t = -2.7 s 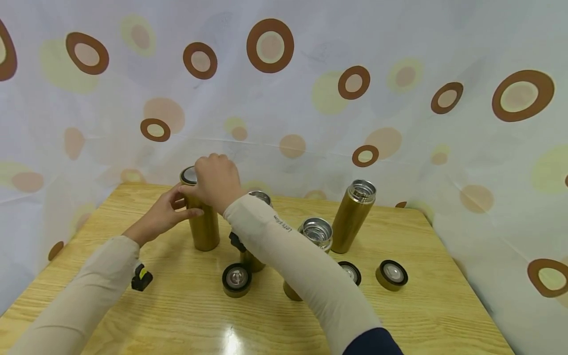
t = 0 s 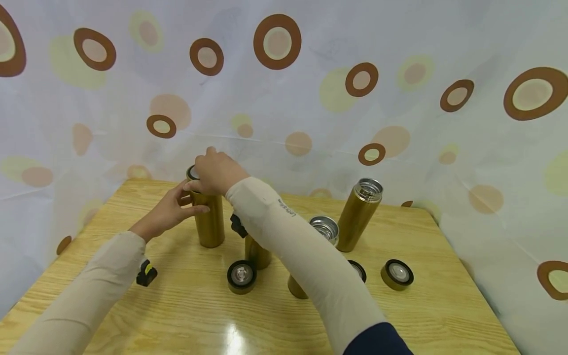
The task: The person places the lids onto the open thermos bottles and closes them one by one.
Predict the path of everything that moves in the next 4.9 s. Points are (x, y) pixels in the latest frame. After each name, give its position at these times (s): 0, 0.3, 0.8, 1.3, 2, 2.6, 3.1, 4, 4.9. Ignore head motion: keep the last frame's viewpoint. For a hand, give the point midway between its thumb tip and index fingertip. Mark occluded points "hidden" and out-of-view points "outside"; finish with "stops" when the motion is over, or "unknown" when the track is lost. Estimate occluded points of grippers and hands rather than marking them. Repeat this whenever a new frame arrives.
right hand: (205, 180) (204, 180) (206, 180) (195, 173) (205, 180) (203, 181) (206, 179) (206, 177) (194, 185)

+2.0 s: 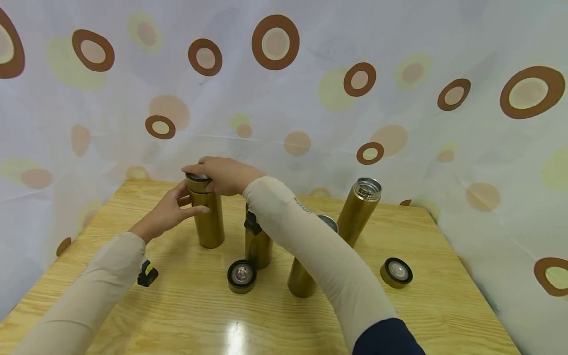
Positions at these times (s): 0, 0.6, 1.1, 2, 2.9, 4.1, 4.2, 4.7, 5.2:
right hand: (204, 180) (203, 182) (205, 180) (205, 177) (193, 185) (203, 185) stops

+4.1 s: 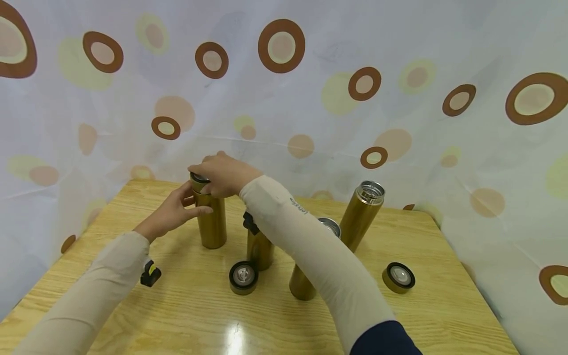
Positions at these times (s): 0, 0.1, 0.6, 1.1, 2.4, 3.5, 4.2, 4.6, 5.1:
gold thermos lid: (243, 277) (243, 277) (243, 277) (243, 277) (243, 277) (241, 278) (241, 285) (241, 286) (256, 295)
right hand: (207, 186) (208, 187) (209, 187) (208, 186) (238, 185) (245, 280) (248, 279) (249, 281) (262, 289)

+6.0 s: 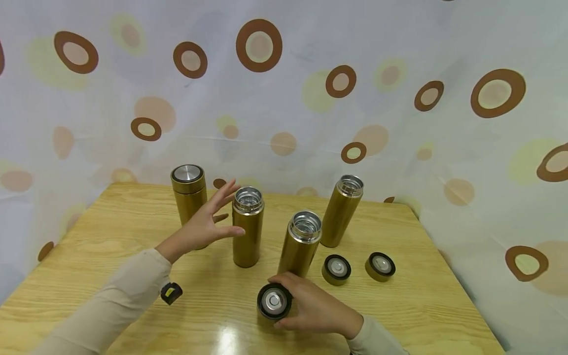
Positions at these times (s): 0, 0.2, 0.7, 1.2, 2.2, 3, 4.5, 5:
gold thermos lid: (274, 302) (272, 304) (276, 305) (278, 307) (287, 212) (285, 186) (253, 189) (249, 192)
left hand: (248, 201) (250, 202) (257, 209) stops
right hand: (278, 296) (276, 299) (280, 298) (282, 299) (294, 211) (290, 182) (253, 187) (247, 190)

